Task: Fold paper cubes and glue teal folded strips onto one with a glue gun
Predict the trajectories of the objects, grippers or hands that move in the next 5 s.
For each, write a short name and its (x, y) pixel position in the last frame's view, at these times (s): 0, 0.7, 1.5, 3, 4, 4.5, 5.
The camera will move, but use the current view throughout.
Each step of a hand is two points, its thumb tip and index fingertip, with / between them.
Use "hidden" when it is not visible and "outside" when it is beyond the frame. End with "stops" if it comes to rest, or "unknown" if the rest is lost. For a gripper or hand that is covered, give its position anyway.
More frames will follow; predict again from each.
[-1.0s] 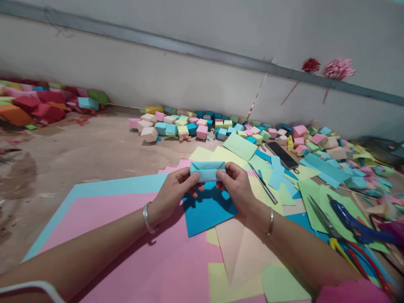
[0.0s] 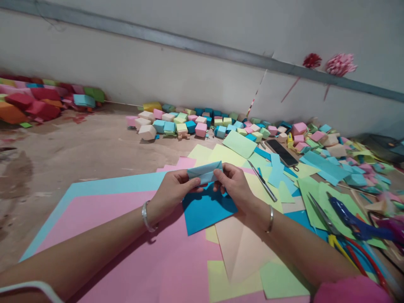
light blue folded paper strip: (205, 173) (204, 175) (193, 175) (207, 184) (214, 186) (210, 184) (208, 187)
left hand: (205, 179)/(204, 179) (201, 177)/(202, 174) (204, 180)/(207, 166) (207, 198)/(217, 184) (216, 200)/(216, 205) (209, 192)/(210, 193) (207, 190)/(207, 193)
right hand: (214, 169)/(215, 176) (214, 177)/(211, 171) (210, 188)/(204, 184) (216, 184)/(215, 180) (220, 174)/(225, 182) (220, 184)/(221, 192) (218, 187)/(217, 179)

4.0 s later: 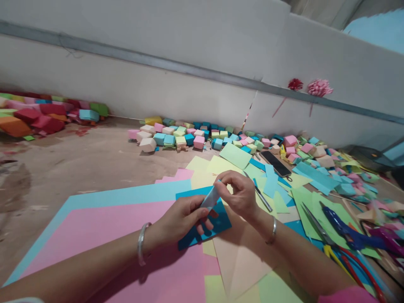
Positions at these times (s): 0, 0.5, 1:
left hand: (213, 210)/(214, 216) (207, 202)/(208, 203) (205, 201)/(205, 204)
right hand: (218, 184)/(222, 192) (217, 193)/(219, 201) (216, 197)/(214, 189)

